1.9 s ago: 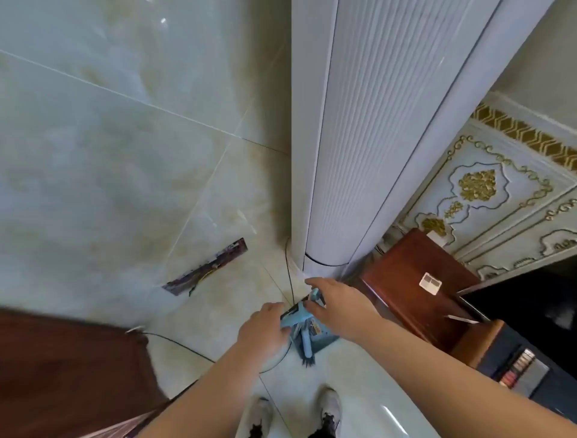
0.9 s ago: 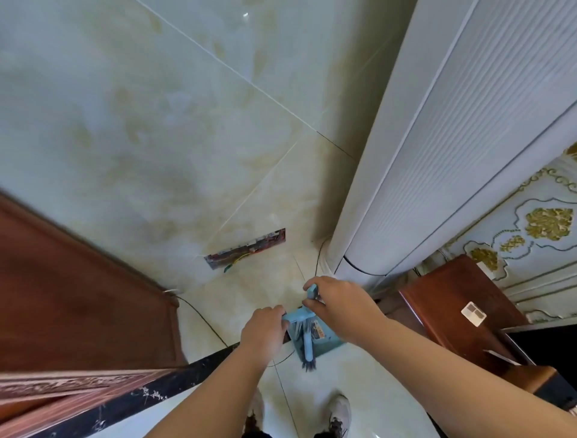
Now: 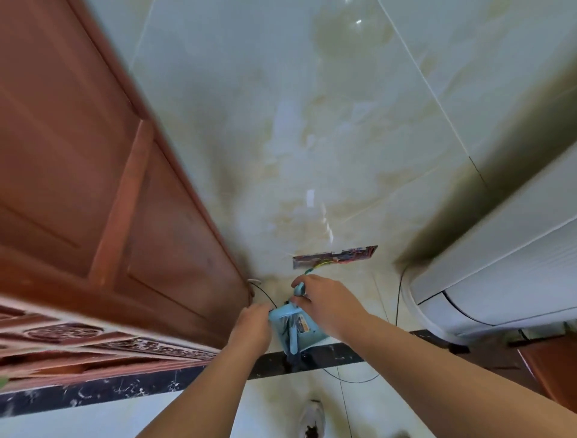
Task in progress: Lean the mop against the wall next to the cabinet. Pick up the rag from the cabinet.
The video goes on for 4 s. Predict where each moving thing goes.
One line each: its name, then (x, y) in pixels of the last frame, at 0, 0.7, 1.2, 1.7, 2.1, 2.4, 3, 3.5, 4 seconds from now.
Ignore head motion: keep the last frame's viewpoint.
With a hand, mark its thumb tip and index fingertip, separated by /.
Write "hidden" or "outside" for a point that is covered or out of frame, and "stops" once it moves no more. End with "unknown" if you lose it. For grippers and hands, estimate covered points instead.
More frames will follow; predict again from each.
light blue broom and dustpan set: (294, 327) (263, 328) (264, 328) (276, 369) outside outside outside hidden hidden
left hand: (261, 318)/(272, 310) (236, 323)/(234, 301) (241, 316)/(241, 300) (241, 296)/(233, 270) (214, 309)/(192, 255) outside unknown
right hand: (291, 294)/(294, 287) (244, 299)/(247, 288) (264, 291)/(257, 276) (290, 281)/(278, 268) (289, 270)/(271, 245) (203, 262)/(163, 227) unknown

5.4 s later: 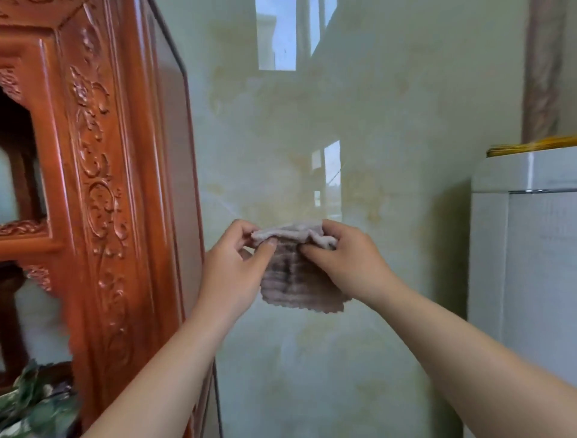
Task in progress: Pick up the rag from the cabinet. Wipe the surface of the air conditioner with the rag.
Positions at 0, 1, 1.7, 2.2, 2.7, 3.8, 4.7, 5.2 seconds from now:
gray rag: (298, 266) outside outside outside outside outside outside (547, 216)
left hand: (272, 240)/(263, 241) (565, 258)/outside (527, 255)/(518, 229) (521, 239)/(507, 207) (526, 243)/(504, 208) stops
right hand: (304, 246)/(308, 247) outside outside outside outside outside outside (558, 225)/(549, 216)

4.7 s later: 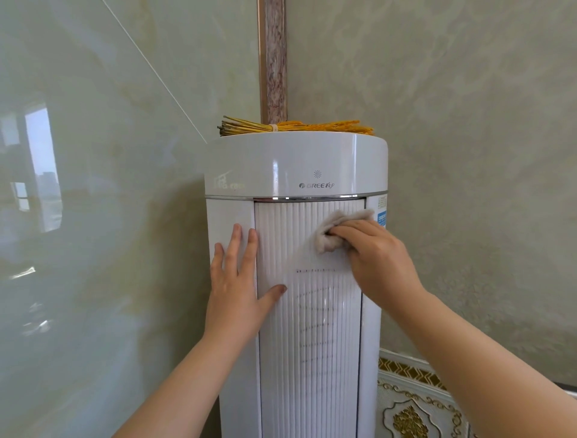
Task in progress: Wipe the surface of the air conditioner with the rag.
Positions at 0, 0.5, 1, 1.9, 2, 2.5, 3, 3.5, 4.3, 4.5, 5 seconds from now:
gray rag: (335, 229) (303, 239) (313, 250) (277, 254) (295, 253) (351, 251) (285, 263) (353, 262) (313, 269) (347, 265) (291, 275)
left hand: (283, 283)/(247, 229) (284, 283)/(248, 230) (283, 287)/(248, 232) (283, 287)/(251, 236) (283, 288)/(250, 236) (281, 291)/(253, 238) (284, 292)/(255, 238) (281, 296)/(254, 241) stops
right hand: (352, 241)/(336, 232) (315, 252)/(306, 238) (324, 264)/(309, 260) (287, 275)/(271, 263) (302, 269)/(290, 263) (363, 267)/(351, 251) (287, 290)/(271, 276) (366, 280)/(351, 264) (326, 285)/(308, 277) (364, 280)/(347, 266) (298, 294)/(285, 279)

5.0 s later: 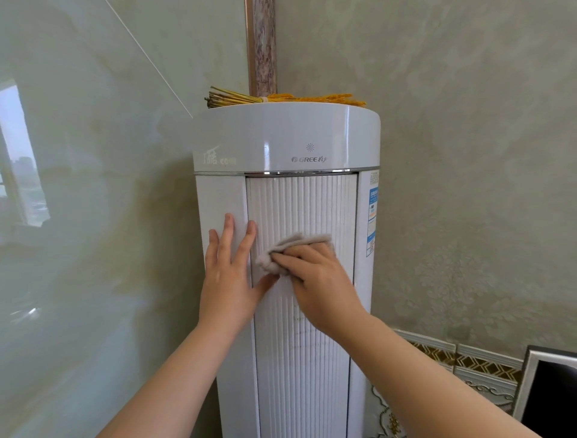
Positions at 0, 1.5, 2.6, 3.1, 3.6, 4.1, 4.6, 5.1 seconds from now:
gray rag: (285, 250) (328, 259) (328, 271) (298, 273) (322, 282) (311, 286) (303, 298) (313, 301)
left hand: (277, 272)/(248, 219) (273, 281)/(248, 226) (272, 281)/(248, 230) (274, 280)/(248, 230) (271, 288)/(249, 235) (274, 294)/(249, 238) (269, 298)/(250, 242) (271, 301)/(251, 244)
right hand: (292, 269)/(279, 254) (344, 271)/(329, 262) (343, 284)/(328, 276) (312, 284)/(299, 272) (336, 294)/(323, 286) (323, 295)/(310, 284) (320, 310)/(305, 300) (326, 308)/(315, 298)

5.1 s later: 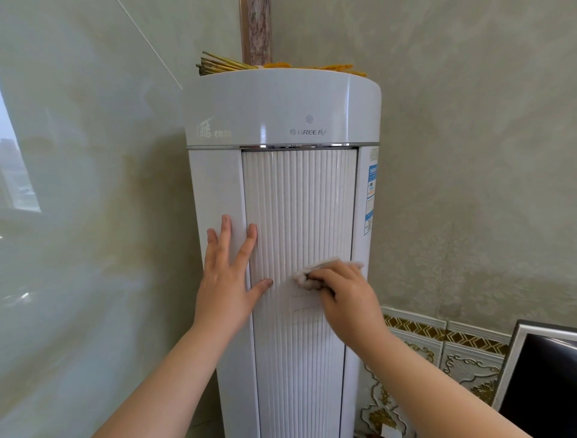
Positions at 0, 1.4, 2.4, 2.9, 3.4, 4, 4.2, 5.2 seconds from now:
gray rag: (311, 278) (291, 294) (286, 301) (341, 288) (282, 308) (326, 305) (285, 310) (295, 317)
left hand: (269, 279)/(248, 222) (265, 286)/(248, 229) (266, 292)/(250, 234) (268, 292)/(249, 235) (267, 294)/(249, 236) (269, 296)/(250, 238) (268, 297)/(249, 238) (268, 302)/(250, 244)
right hand: (324, 285)/(313, 275) (303, 309)/(290, 302) (301, 313)/(284, 304) (353, 297)/(336, 290) (299, 320)/(282, 312) (340, 310)/(325, 304) (299, 318)/(288, 308) (306, 325)/(298, 312)

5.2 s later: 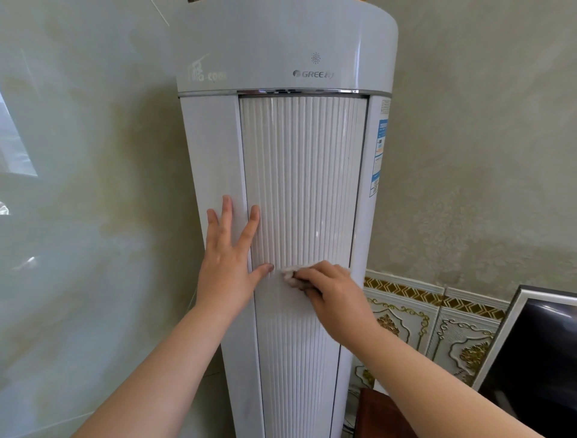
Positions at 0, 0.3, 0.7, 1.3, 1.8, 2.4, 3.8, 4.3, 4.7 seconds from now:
gray rag: (296, 278) (278, 284) (337, 276) (284, 285) (330, 280) (279, 297) (273, 307) (306, 316) (335, 319)
right hand: (306, 287)/(298, 273) (295, 299)/(273, 286) (349, 287)/(334, 279) (297, 299)/(281, 287) (341, 291)/(329, 283) (291, 307)/(280, 297) (277, 334)/(252, 313) (312, 330)/(298, 323) (334, 317)/(337, 307)

